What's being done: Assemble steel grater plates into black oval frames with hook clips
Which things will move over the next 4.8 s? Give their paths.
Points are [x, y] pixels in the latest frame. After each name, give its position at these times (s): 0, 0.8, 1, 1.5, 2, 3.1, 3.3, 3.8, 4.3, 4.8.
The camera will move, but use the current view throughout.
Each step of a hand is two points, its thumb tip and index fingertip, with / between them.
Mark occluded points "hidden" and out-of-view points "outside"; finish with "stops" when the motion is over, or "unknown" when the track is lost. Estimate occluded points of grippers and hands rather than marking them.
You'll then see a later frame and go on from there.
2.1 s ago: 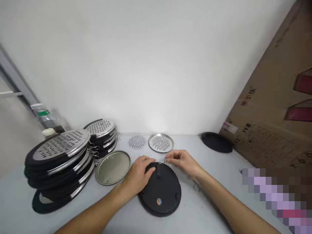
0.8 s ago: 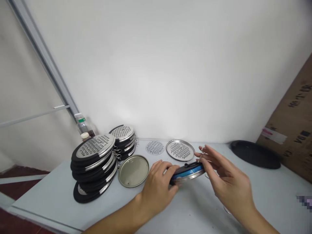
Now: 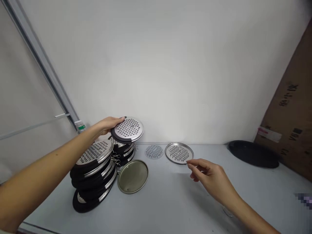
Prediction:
black round holder with perforated steel and blue tin: [127, 130] [120, 133] stops
greenish round tin base: [133, 177] [133, 177] [133, 177] [165, 183] [179, 199] [178, 200] [178, 200] [178, 200] [177, 195] [178, 198]
small perforated metal disc: [154, 151] [154, 151] [154, 151] [154, 151] [154, 151] [154, 154] [162, 163] [177, 196] stops
left hand: [127, 118]/[126, 125] [120, 126]/[116, 127] [135, 147]/[133, 146] [186, 202]/[187, 190] [161, 179]/[167, 175] [159, 159]/[151, 149] [165, 172]/[160, 154] [176, 218]/[179, 187] [173, 212]/[178, 191] [173, 216]/[179, 194]
right hand: [190, 164]/[187, 164] [189, 166]/[185, 170] [195, 162]/[190, 163] [225, 173]/[219, 171] [213, 187]/[203, 178] [199, 175]/[196, 170] [197, 175]/[194, 171] [193, 180]/[190, 176] [192, 184]/[192, 189] [194, 183]/[192, 189]

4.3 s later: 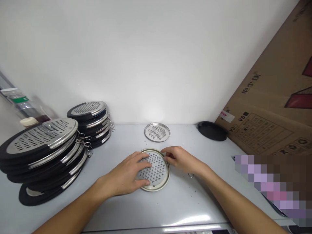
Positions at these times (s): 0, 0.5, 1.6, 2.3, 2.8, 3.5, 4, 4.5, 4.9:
greenish round tin base: [152, 170] [153, 172] [151, 173] [151, 180] [153, 186] [152, 190] hidden hidden hidden
small perforated metal disc: [152, 169] [153, 171] [149, 178] [149, 178] hidden hidden hidden hidden hidden
perforated steel lid: [157, 132] [157, 132] [157, 133] [155, 155] [153, 169] [151, 171] stops
metal hook clip: [184, 157] [184, 157] [184, 157] [184, 157] [184, 157] [184, 157] [184, 157] [184, 157] [178, 152]
left hand: [148, 184]/[153, 166] [147, 188]/[154, 168] [137, 156]/[141, 157] [142, 168]/[138, 134] [139, 188]/[147, 158] [137, 191]/[144, 155] [141, 185]/[145, 153] [140, 159]/[141, 151] [159, 163]/[162, 163]
right hand: [167, 158]/[166, 162] [168, 157]/[166, 163] [164, 144]/[160, 145] [171, 141]/[168, 144] [160, 153]/[158, 152] [158, 165]/[158, 156] [156, 174]/[155, 155] [188, 150]/[184, 147] [180, 157]/[175, 151]

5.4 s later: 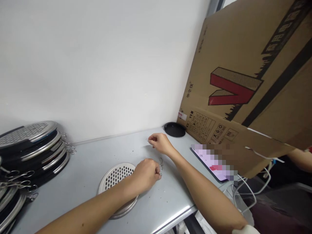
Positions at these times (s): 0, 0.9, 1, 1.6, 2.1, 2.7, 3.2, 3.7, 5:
metal hook clip: [148, 140] [78, 176] [77, 177] [77, 180] [66, 185] [73, 185] [81, 184] [99, 177] [110, 168]
small metal ring: [160, 175] [120, 169] [121, 170] [120, 171] [118, 174] [117, 177] [118, 179] [116, 180] [123, 169]
left hand: [160, 177]/[161, 178] [119, 173]/[123, 163] [119, 174]/[123, 164] [119, 172]/[123, 165] [116, 171]/[118, 173] [118, 174]/[118, 174] [118, 174]/[120, 174] [117, 174]/[123, 174] [121, 171]/[122, 167]
right hand: [149, 142]/[147, 142] [125, 167]/[124, 167] [123, 169]/[123, 171] [119, 175]/[122, 173] [121, 175]/[121, 174] [121, 178]/[118, 180] [121, 180]/[121, 185] [125, 179]/[124, 186] [124, 171]/[122, 174]

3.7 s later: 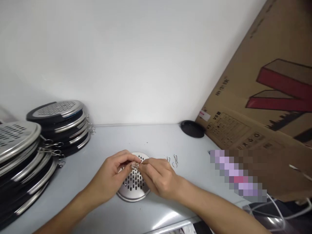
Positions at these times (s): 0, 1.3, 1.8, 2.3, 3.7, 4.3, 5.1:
perforated steel lid: [134, 178] [134, 178] [133, 174] [131, 168] [128, 158] [131, 162] [132, 157]
black round plastic frame: [193, 129] [193, 129] [193, 128] [184, 129] [145, 154] [146, 155] [141, 158]
metal hook clip: [136, 166] [142, 158] hidden hidden hidden hidden [151, 143]
small metal ring: [134, 166] [140, 158] hidden hidden hidden hidden hidden
left hand: [136, 161]/[142, 162] [139, 159]/[141, 156] [128, 171]/[131, 152] [120, 189]/[126, 152] [125, 182]/[128, 149] [129, 192]/[130, 153] [124, 183]/[127, 145]
right hand: [144, 168]/[141, 174] [142, 160]/[140, 162] [191, 117]/[193, 115] [189, 120]/[191, 117] [148, 146]/[147, 149] [152, 146]/[149, 144] [152, 146]/[147, 143]

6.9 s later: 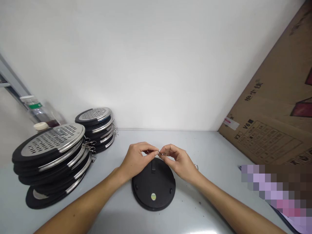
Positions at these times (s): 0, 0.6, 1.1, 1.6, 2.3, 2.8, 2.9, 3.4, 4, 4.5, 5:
metal hook clip: [159, 153] [154, 157] [154, 157] [153, 157] [155, 158] [157, 159] [156, 158] stops
left hand: [157, 151]/[160, 153] [149, 157]/[153, 157] [150, 161]/[157, 157] [149, 163]/[155, 158] [148, 163]/[157, 158] [149, 162]/[157, 158] [148, 162]/[156, 157] [146, 158]/[148, 152] [139, 144]/[139, 141] [132, 150]/[130, 149] [143, 156]/[146, 156]
right hand: [162, 155]/[161, 154] [161, 159]/[157, 160] [161, 160]/[155, 161] [160, 160]/[153, 161] [160, 160]/[154, 162] [162, 160]/[157, 162] [162, 160]/[157, 160] [170, 158]/[164, 157] [188, 132]/[190, 122] [191, 145]/[187, 148] [190, 143]/[186, 144]

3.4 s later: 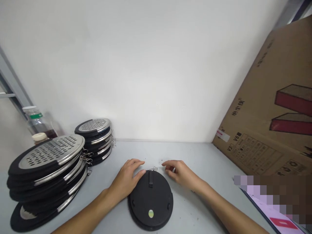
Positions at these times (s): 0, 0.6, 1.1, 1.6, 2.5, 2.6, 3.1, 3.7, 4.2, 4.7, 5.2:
perforated steel lid: hidden hidden hidden hidden [147, 170] [145, 166] [151, 175] [162, 172] [178, 144] [178, 152] [179, 165]
black round plastic frame: [151, 200] [151, 200] [151, 200] [151, 200] [146, 165] [140, 166] [145, 176] [146, 175] [153, 204] [154, 210] [156, 216]
metal hook clip: [154, 168] [154, 168] [154, 168] [154, 168] hidden hidden hidden hidden [175, 200] [177, 203] [179, 205]
left hand: [144, 170]/[146, 163] [137, 156]/[137, 152] [131, 162]/[128, 161] [142, 168]/[144, 168] [146, 169]/[150, 159] [135, 153]/[143, 154] [142, 162]/[146, 160] [146, 163]/[144, 156] [148, 186]/[152, 173] [148, 184]/[146, 179] [175, 201]/[160, 148]
right hand: [168, 170]/[162, 169] [184, 144]/[186, 134] [187, 157]/[184, 159] [186, 155]/[182, 156] [166, 183]/[160, 155] [158, 170]/[155, 151] [158, 170]/[154, 165] [171, 164]/[167, 164] [185, 144]/[185, 137] unknown

